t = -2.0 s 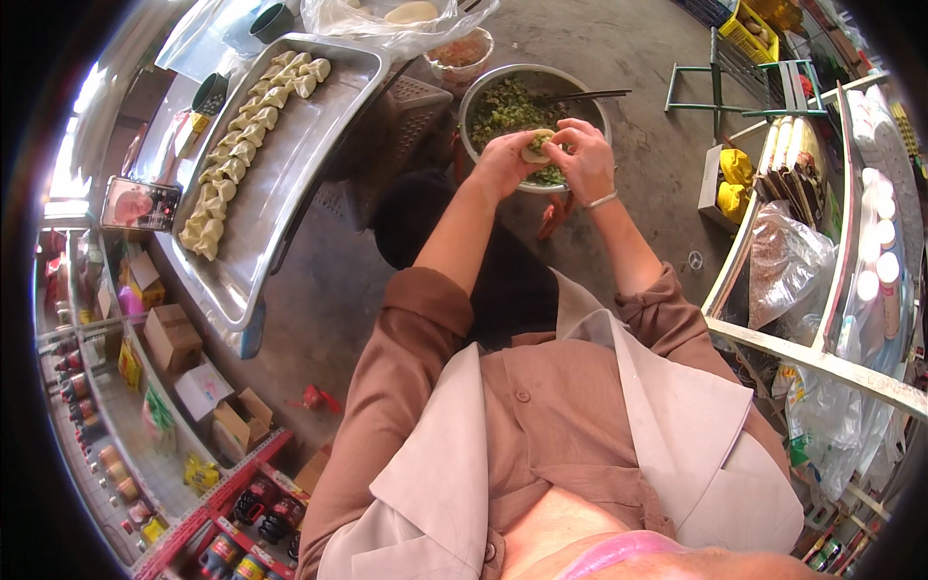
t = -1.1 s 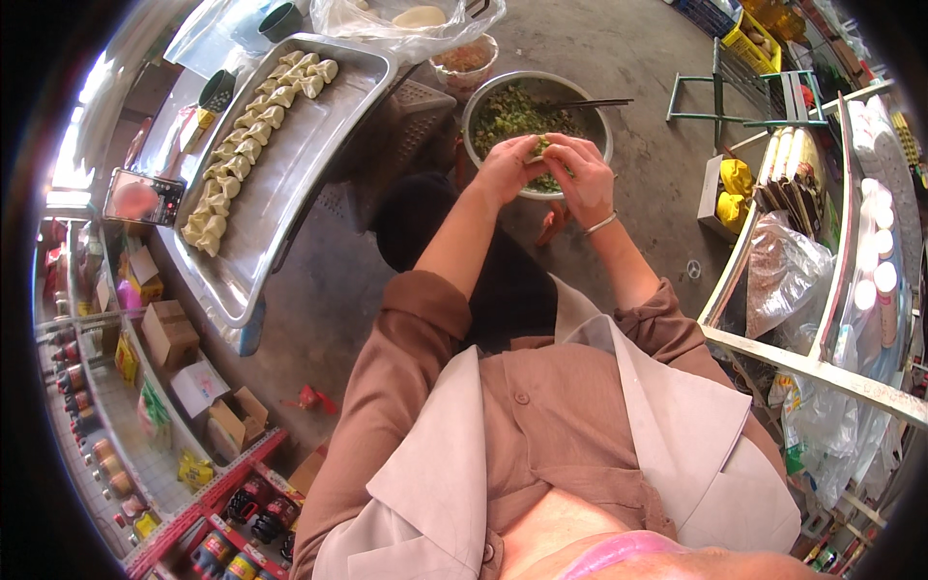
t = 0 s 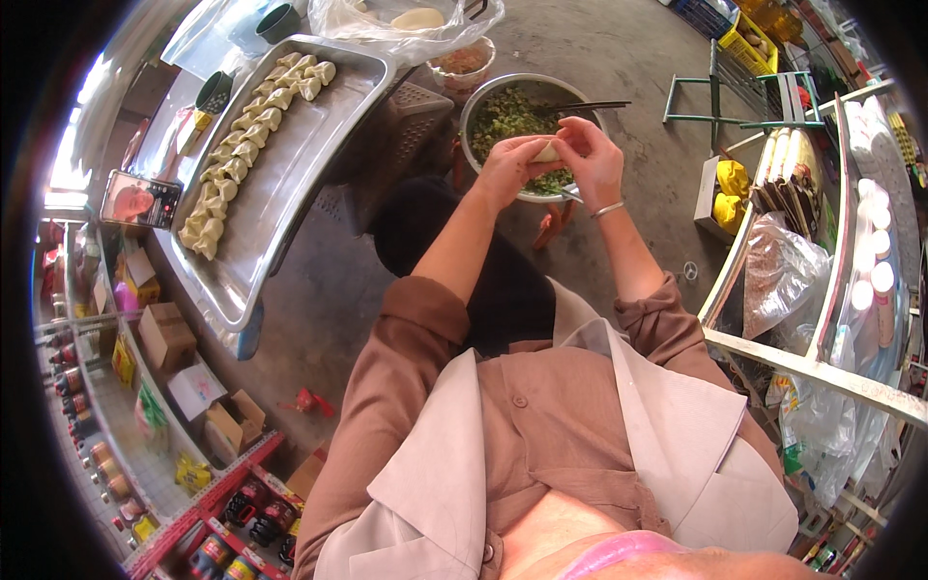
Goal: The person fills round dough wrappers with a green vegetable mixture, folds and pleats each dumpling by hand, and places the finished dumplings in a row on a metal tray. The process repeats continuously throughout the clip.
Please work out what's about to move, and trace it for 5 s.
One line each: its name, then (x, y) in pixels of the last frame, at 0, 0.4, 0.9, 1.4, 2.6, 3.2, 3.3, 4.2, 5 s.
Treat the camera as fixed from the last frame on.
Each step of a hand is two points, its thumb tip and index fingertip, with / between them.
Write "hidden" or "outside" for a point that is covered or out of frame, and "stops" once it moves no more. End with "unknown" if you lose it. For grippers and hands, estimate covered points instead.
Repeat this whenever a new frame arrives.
pale dumpling with green filling: (545, 151) (556, 152) (553, 145) (553, 143) (562, 156) (569, 157) (570, 157) (552, 149) (551, 150)
left hand: (547, 145)/(559, 139) (553, 143)/(566, 139) (541, 137)/(556, 129) (547, 140)/(557, 131) (558, 148)/(560, 145) (549, 144)/(559, 141) (551, 147)/(559, 142) (570, 149)/(571, 133) (556, 154)/(548, 162)
right hand: (558, 140)/(563, 123) (558, 139)/(569, 117) (570, 137)/(569, 143) (560, 138)/(564, 138) (572, 148)/(569, 149) (583, 152)/(579, 148) (584, 154)/(580, 149) (570, 144)/(565, 144) (557, 150)/(559, 161)

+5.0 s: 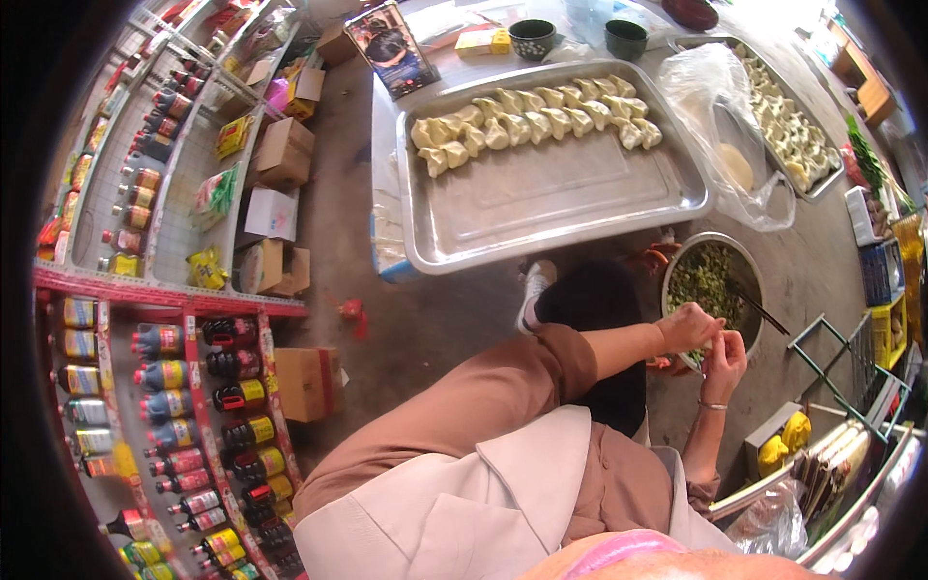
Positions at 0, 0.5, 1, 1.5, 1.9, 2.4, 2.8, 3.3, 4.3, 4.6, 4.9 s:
pale dumpling with green filling: (718, 326) (710, 314) (714, 323) (719, 307) (628, 152) (612, 140) stops
round dough wrapper: hidden hidden hidden hidden hidden hidden hidden (733, 155) (682, 323) (674, 301) (668, 284)
left hand: (721, 336)/(710, 334) (719, 314)/(710, 319) (711, 325)/(722, 310) (707, 319)/(705, 264) (700, 287)/(678, 235) (699, 283)/(680, 245) (703, 285)/(690, 253) (700, 294)/(695, 269) (696, 300)/(699, 320) (682, 293)/(684, 294) (674, 277)/(681, 269)
right hand: (722, 331)/(717, 339) (719, 317)/(712, 323) (718, 328)/(714, 326) (738, 304)/(735, 304) (649, 140)/(648, 141) (616, 127)/(620, 130) (744, 119)/(746, 119) (740, 153)/(747, 148) (696, 320)/(702, 311) (709, 342)/(714, 333) (691, 376)/(713, 361)

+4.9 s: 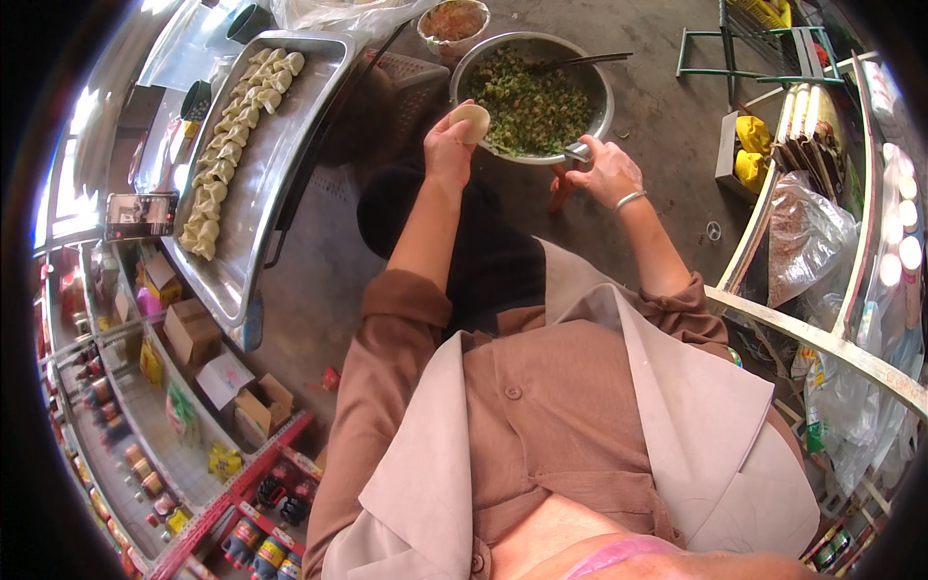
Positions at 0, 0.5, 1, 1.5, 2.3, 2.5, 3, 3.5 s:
round dough wrapper: (470, 123) (481, 127) (490, 128) (488, 123) (505, 122) (504, 121) (494, 113) (510, 119)
metal spoon: (574, 154) (585, 127) (553, 134) (551, 138) (519, 114) (508, 120) (563, 108) (547, 145)
left hand: (467, 114)/(470, 102) (481, 114)/(482, 110) (480, 110)/(489, 115) (479, 113)/(486, 110) (503, 116)/(511, 110) (501, 114)/(509, 112) (490, 109)/(494, 101) (502, 126)/(514, 109)
right hand: (575, 170)/(584, 140) (581, 115)/(578, 115) (564, 131)/(566, 134) (583, 123)/(574, 127) (532, 140)/(527, 125) (523, 150)/(515, 135) (584, 108)/(581, 106) (550, 133)/(551, 129)

